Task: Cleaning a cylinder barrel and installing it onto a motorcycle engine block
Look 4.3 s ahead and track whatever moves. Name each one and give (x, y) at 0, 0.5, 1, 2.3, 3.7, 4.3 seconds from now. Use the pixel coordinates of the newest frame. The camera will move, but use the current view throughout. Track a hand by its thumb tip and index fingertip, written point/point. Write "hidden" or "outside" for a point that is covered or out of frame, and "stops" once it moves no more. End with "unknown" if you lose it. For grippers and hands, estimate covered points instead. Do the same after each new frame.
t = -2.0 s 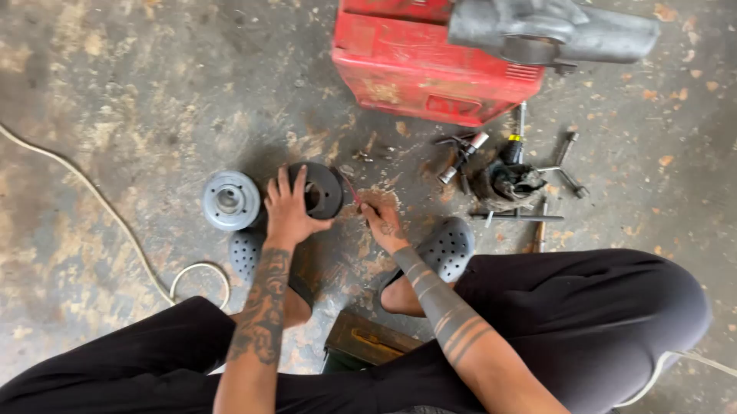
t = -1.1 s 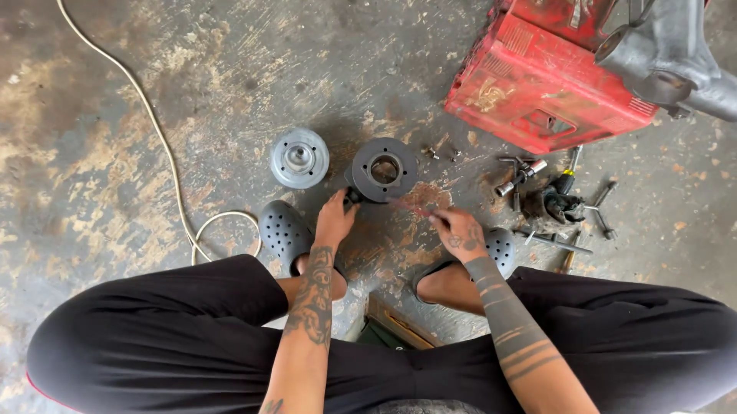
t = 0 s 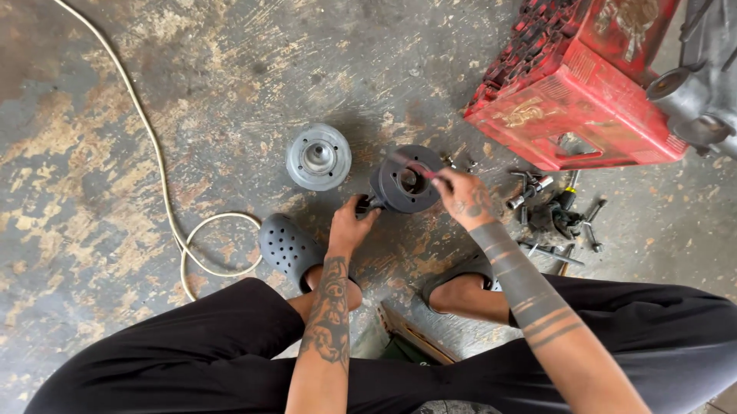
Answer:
black finned cylinder barrel: (409, 179) (416, 177) (416, 197) (422, 189) (425, 181) (424, 178)
small red-handled brush: (419, 169) (476, 198) (472, 215) (489, 203) (468, 167) (471, 183)
left hand: (379, 212)/(366, 198) (385, 208)/(377, 197) (428, 256)/(404, 251) (426, 171)/(403, 152) (426, 168)/(404, 148) (425, 162)/(400, 145)
right hand: (436, 181)/(435, 177) (489, 214)/(492, 210) (472, 232)/(471, 229) (482, 226)/(481, 211) (460, 194)/(454, 180) (464, 216)/(462, 199)

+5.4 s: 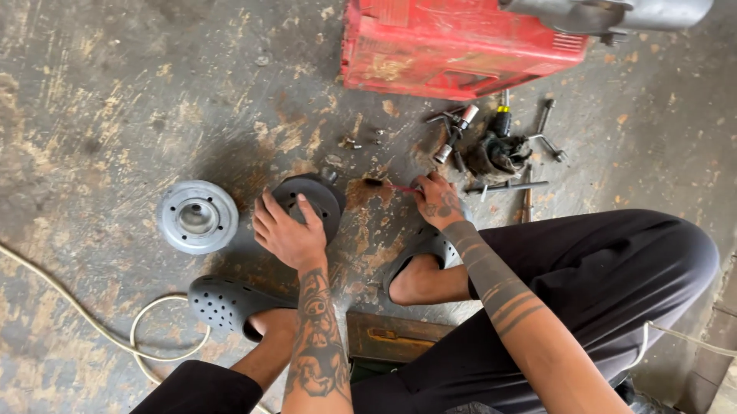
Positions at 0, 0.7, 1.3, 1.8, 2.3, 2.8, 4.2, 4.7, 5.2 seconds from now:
small red-handled brush: (394, 186) (418, 190) stops
dark camouflage rag: (497, 154) (535, 168) (561, 187) stops
yellow and black screwdriver: (501, 120) (501, 120) (501, 120) (499, 135) (362, 191) (346, 189) (427, 208) (421, 213) (416, 218)
right hand: (414, 195)/(415, 188) (547, 177)/(549, 171) (494, 191)/(485, 183) (491, 153)/(488, 154) (365, 198)/(351, 177) (345, 193)/(339, 173) (357, 195)/(342, 185) (357, 191)/(345, 176) (353, 193)/(335, 178)

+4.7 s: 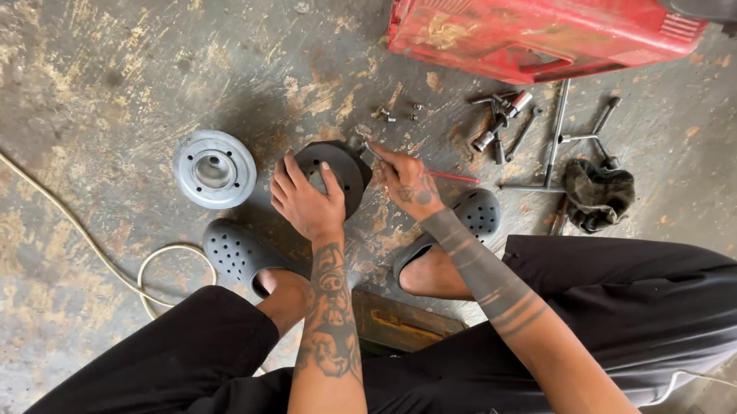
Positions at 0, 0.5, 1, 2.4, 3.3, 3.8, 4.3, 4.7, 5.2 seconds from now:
yellow and black screwdriver: (446, 200) (439, 204) hidden hidden (438, 198) (442, 204) (386, 157) (376, 160) (446, 201)

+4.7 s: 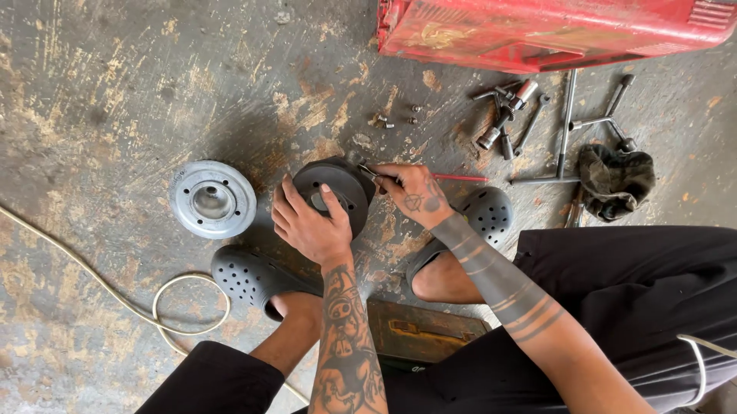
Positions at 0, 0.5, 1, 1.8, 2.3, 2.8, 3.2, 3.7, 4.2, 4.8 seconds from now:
black finned cylinder barrel: (334, 197) (334, 195) (334, 193) (335, 194) (334, 196) (333, 195) (331, 195) (334, 195) (335, 205) (359, 232)
yellow and black screwdriver: (375, 175) (454, 213) (450, 212) (452, 220) (453, 216) (369, 148) (372, 138) (366, 133) (444, 200) (470, 274)
left hand: (324, 183)/(287, 174) (325, 182)/(286, 176) (326, 181)/(287, 173) (326, 182)/(288, 174) (323, 182)/(285, 175) (324, 183)/(286, 176) (322, 183)/(284, 175) (327, 182)/(287, 174) (326, 190)/(286, 184) (363, 220)/(304, 206)
right hand: (380, 179)/(370, 171) (380, 177)/(365, 170) (377, 177)/(361, 167) (383, 183)/(368, 170) (382, 182)/(367, 172) (355, 163)/(366, 154) (358, 148)/(365, 148) (355, 150)/(367, 140) (398, 149)/(412, 132) (473, 229)/(469, 221)

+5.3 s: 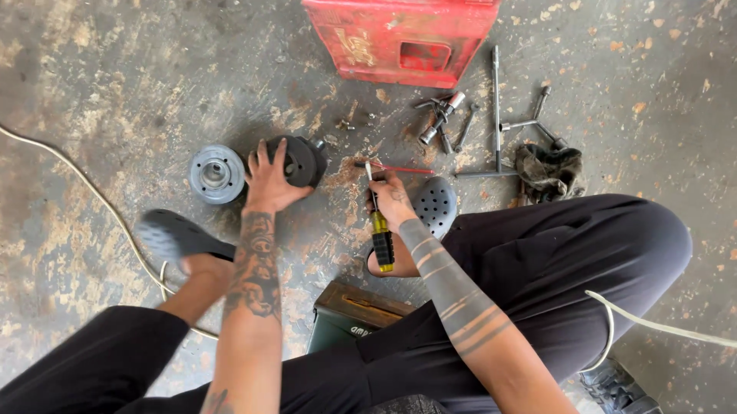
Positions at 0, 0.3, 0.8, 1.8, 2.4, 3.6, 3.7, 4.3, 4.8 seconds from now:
black finned cylinder barrel: (296, 163) (284, 148) (292, 126) (268, 100) (271, 102) (269, 104) (268, 103) (266, 120) (282, 154)
yellow and black screwdriver: (380, 228) (378, 219) (367, 191) (309, 118) (300, 96) (351, 145) (350, 144) (343, 152) (369, 183)
left hand: (311, 189)/(282, 139) (288, 159)/(272, 117) (293, 143)/(296, 108) (269, 108)/(264, 78) (275, 108)/(271, 80) (269, 100)/(266, 79) (270, 101)/(267, 81) (267, 122)/(255, 98) (313, 169)/(305, 142)
right hand: (370, 179)/(370, 176) (371, 173)/(370, 172) (360, 150)/(360, 147) (313, 123)/(308, 116) (307, 103)/(299, 98) (305, 101)/(301, 102) (301, 98)/(297, 96) (338, 152)/(338, 147) (355, 156)/(350, 150)

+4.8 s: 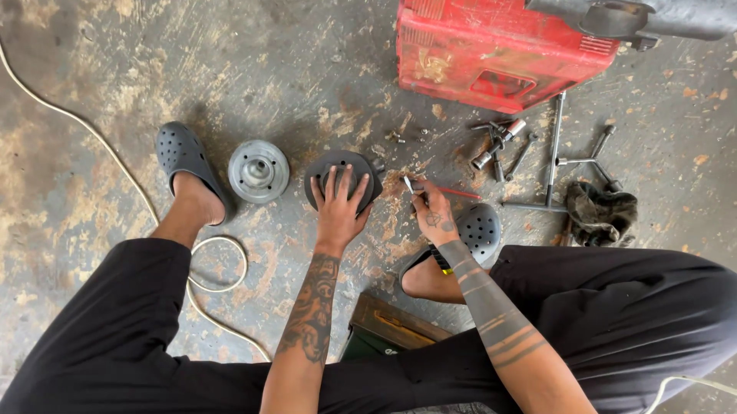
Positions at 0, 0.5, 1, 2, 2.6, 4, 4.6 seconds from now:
black finned cylinder barrel: (343, 183) (346, 179) (346, 175) (346, 172) (347, 174) (351, 170) (352, 170)
yellow and black screwdriver: (427, 224) (393, 184) (376, 166) (381, 172) stops
left hand: (371, 201)/(369, 175) (362, 170)/(334, 145) (363, 168)/(336, 143) (363, 163)/(334, 140) stops
right hand: (417, 196)/(412, 188) (395, 188)/(391, 180) (383, 172)/(375, 163) (385, 178)/(379, 168) (388, 174)/(385, 168) stops

